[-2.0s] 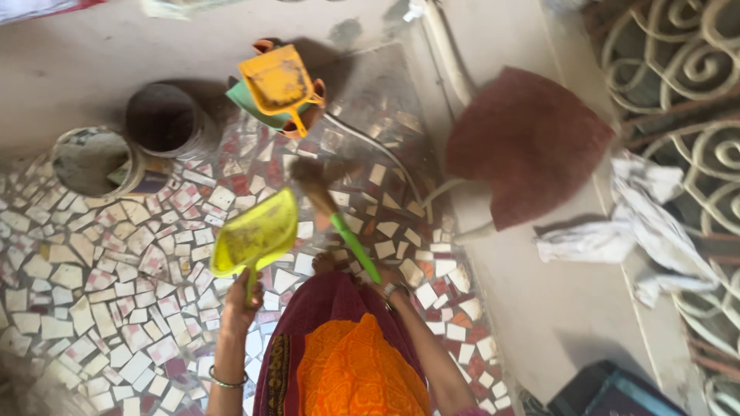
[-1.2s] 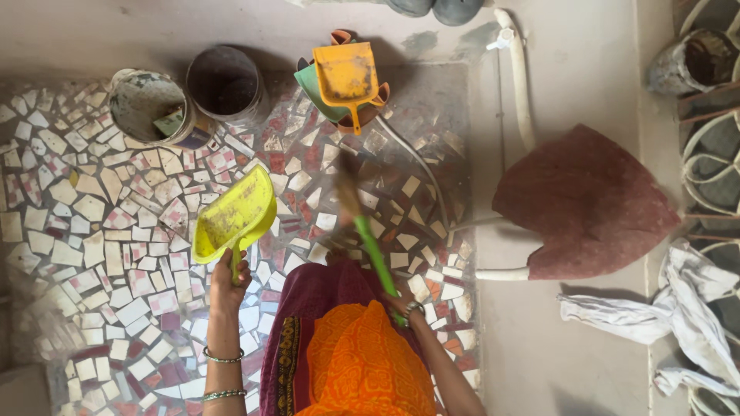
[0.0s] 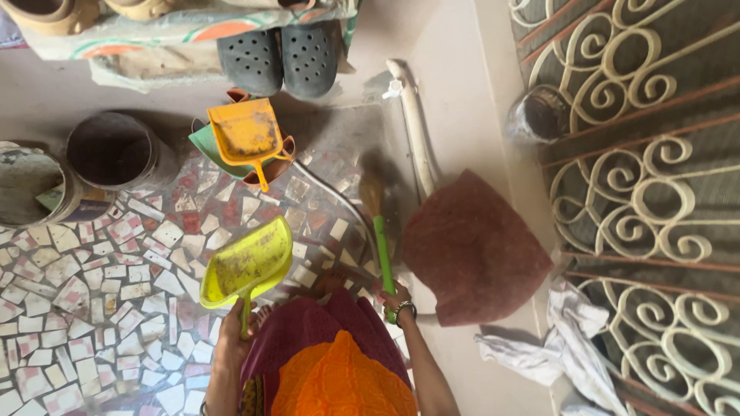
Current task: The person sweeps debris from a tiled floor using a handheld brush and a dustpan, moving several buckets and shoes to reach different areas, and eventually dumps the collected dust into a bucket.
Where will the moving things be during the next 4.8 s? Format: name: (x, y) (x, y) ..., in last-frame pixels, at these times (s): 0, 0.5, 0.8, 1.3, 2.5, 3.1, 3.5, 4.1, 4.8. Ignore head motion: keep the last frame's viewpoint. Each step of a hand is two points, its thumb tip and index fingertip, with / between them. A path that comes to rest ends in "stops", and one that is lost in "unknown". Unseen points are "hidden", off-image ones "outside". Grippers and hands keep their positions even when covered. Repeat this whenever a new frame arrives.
yellow-green plastic dustpan: (247, 265) (259, 263) (259, 265) (279, 239) (264, 238) (270, 229) (290, 218) (290, 226) (259, 246)
green-handled broom: (379, 231) (378, 207) (387, 185) (383, 154) (375, 153) (371, 167) (393, 173) (392, 153) (331, 179)
left hand: (239, 299)/(255, 304) (251, 296)/(266, 302) (254, 296)/(268, 301) (274, 262)/(291, 271) (264, 268)/(274, 268) (267, 260)/(283, 265) (284, 249)/(299, 256) (289, 257)/(304, 262) (262, 274)/(277, 276)
right hand: (380, 292)/(384, 278) (381, 262)/(383, 256) (379, 221)/(382, 220) (379, 196)/(385, 190) (396, 204)/(396, 194) (394, 221)/(399, 201) (390, 215)/(394, 212) (393, 202)/(395, 202) (372, 217)/(371, 215)

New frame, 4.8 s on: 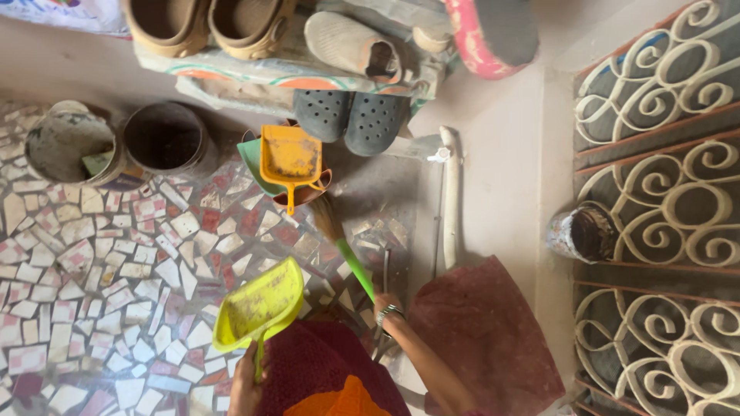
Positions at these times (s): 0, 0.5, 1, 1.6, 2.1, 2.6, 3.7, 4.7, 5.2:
yellow-green plastic dustpan: (260, 306) (195, 312) (121, 327) (87, 334) (86, 342) (113, 329) (131, 312) (139, 309) (140, 313)
green-handled broom: (347, 252) (321, 262) (244, 267) (199, 265) (186, 246) (229, 221) (244, 221) (210, 188) (207, 172)
left hand: (255, 337)/(269, 343) (188, 346)/(204, 351) (114, 365)/(132, 366) (84, 374)/(103, 375) (89, 381)/(110, 376) (120, 363)/(139, 360) (136, 346)/(153, 344) (143, 338)/(162, 337) (143, 342)/(163, 340)
right hand: (377, 300)/(376, 298) (308, 319)/(314, 311) (243, 325)/(250, 310) (207, 327)/(212, 314) (207, 304)/(213, 295) (239, 271)/(247, 269) (253, 269)/(260, 271) (224, 233)/(229, 232) (221, 212)/(224, 207)

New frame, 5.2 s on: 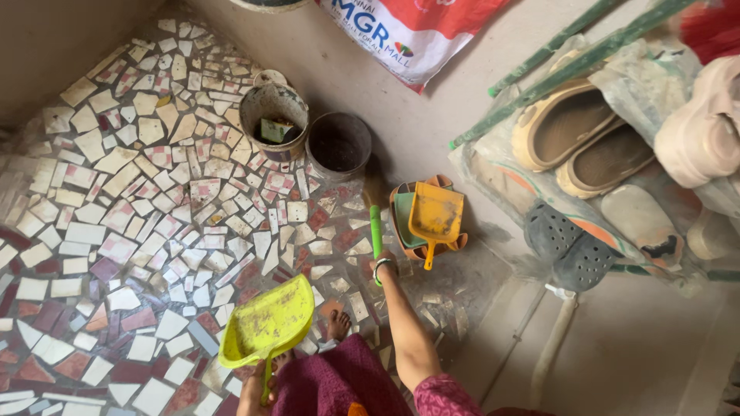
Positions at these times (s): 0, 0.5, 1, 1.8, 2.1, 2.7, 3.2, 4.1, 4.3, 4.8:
yellow-green plastic dustpan: (267, 324) (260, 324) (246, 332) (202, 335) (182, 331) (164, 331) (157, 335) (151, 342) (151, 343) (149, 349)
green-handled broom: (375, 220) (373, 265) (339, 275) (324, 294) (285, 286) (277, 311) (268, 291) (263, 331) (241, 316) (249, 283)
left hand: (261, 355)/(276, 361) (254, 360)/(268, 366) (244, 370)/(258, 373) (201, 374)/(217, 377) (179, 372)/(200, 375) (161, 371)/(180, 374) (154, 375)/(176, 376) (151, 381)/(172, 382) (152, 383)/(172, 383) (152, 387)/(171, 388)
right hand: (370, 260)/(373, 257) (375, 336)/(379, 325) (354, 347)/(358, 334) (326, 357)/(333, 354) (280, 330)/(286, 331) (274, 352)/(287, 357) (279, 359)/(288, 360) (278, 367)/(283, 367) (255, 343)/(262, 345) (276, 345)/(285, 344)

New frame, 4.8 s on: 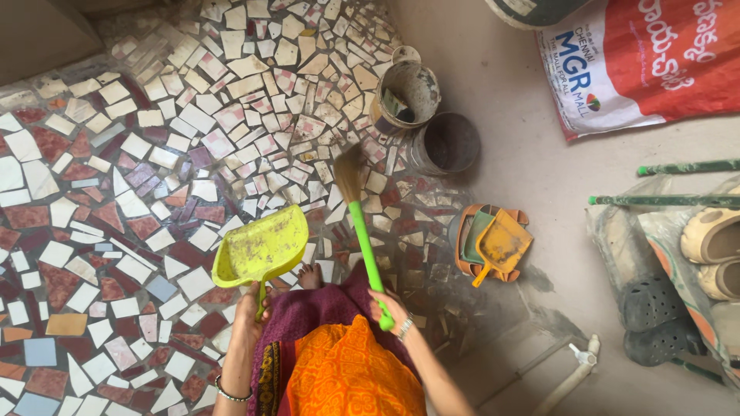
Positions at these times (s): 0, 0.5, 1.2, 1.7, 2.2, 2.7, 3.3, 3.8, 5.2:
yellow-green plastic dustpan: (261, 248) (256, 247) (266, 234) (263, 237) (241, 228) (231, 213) (219, 209) (217, 207) (185, 170)
green-handled broom: (361, 229) (332, 283) (361, 242) (361, 210) (326, 236) (317, 224) (330, 192) (280, 192) (261, 156)
left hand: (255, 282)/(269, 290) (251, 280)/(268, 287) (266, 269)/(280, 273) (264, 270)/(279, 274) (244, 263)/(261, 266) (234, 246)/(251, 250) (222, 244)/(239, 247) (218, 244)/(234, 249) (184, 208)/(205, 212)
right hand: (368, 292)/(373, 294) (381, 306)/(377, 289) (411, 278)/(409, 258) (404, 267)/(405, 246) (363, 263)/(364, 253) (356, 249)/(363, 254) (355, 242)/(361, 234) (308, 224)/(315, 223) (288, 205)/(291, 196)

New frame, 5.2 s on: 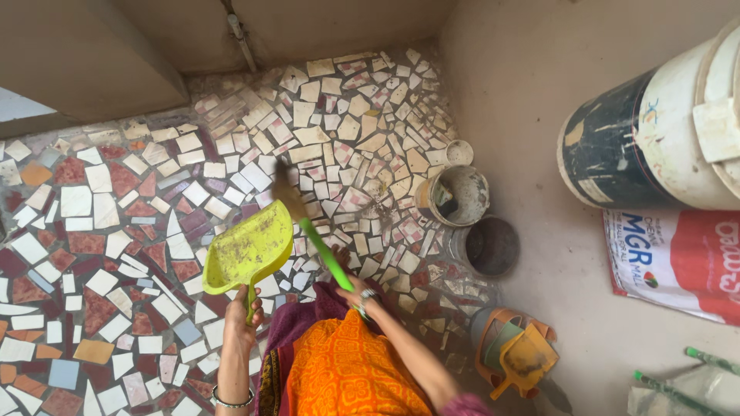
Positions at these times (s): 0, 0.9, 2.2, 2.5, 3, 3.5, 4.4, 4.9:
yellow-green plastic dustpan: (249, 250) (232, 184) (180, 76) (204, 76) (178, 50) (203, 33) outside outside
green-handled broom: (314, 237) (286, 211) (324, 130) (309, 110) (301, 95) (280, 63) (326, 16) outside
left hand: (243, 287)/(259, 291) (227, 219)/(243, 225) (167, 109)/(181, 116) (190, 104)/(205, 115) (162, 83)/(180, 95) (189, 66)/(206, 80) (251, 3)/(260, 20) outside
right hand: (333, 287)/(336, 276) (301, 247)/(305, 235) (318, 168)/(323, 172) (310, 165)/(317, 164) (304, 137)/(310, 141) (291, 118)/(299, 111) (324, 62)/(331, 63) (317, 11)/(326, 16)

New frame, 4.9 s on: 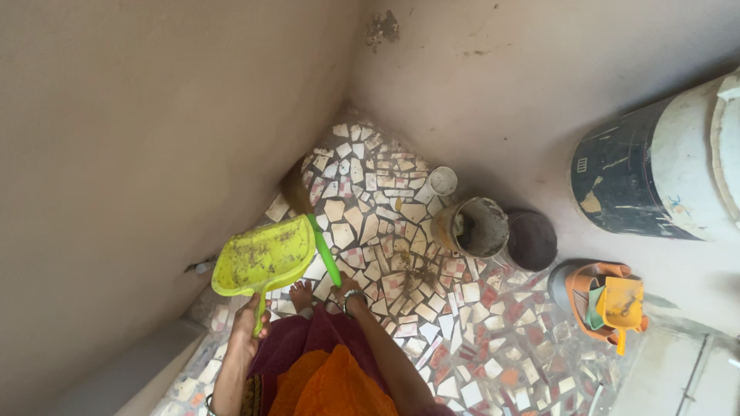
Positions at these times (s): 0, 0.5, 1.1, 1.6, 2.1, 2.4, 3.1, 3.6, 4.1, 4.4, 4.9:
yellow-green plastic dustpan: (265, 257) (254, 246) (258, 245) (260, 239) (260, 239) (253, 226) (256, 216) (258, 215) (258, 215) (260, 210) (259, 208)
green-handled broom: (317, 232) (316, 199) (324, 179) (330, 161) (332, 140) (340, 151) (362, 148) (375, 158) (378, 166) (386, 158) (361, 179)
left hand: (255, 293)/(270, 304) (244, 278)/(257, 290) (246, 277)/(259, 289) (246, 268)/(259, 281) (248, 262)/(262, 277) (245, 243)/(260, 258) (242, 235)/(252, 251) (240, 235)/(249, 251) (239, 235)/(248, 251) (241, 227)/(249, 245) (236, 229)/(244, 245)
right hand: (329, 283)/(337, 275) (313, 252)/(321, 246) (322, 228)/(329, 224) (326, 207)/(331, 206) (323, 182)/(329, 183) (319, 174)/(321, 179) (332, 177)/(334, 180) (347, 179)/(347, 180) (353, 183)/(351, 188) (363, 172)/(362, 177) (328, 206)/(335, 211)

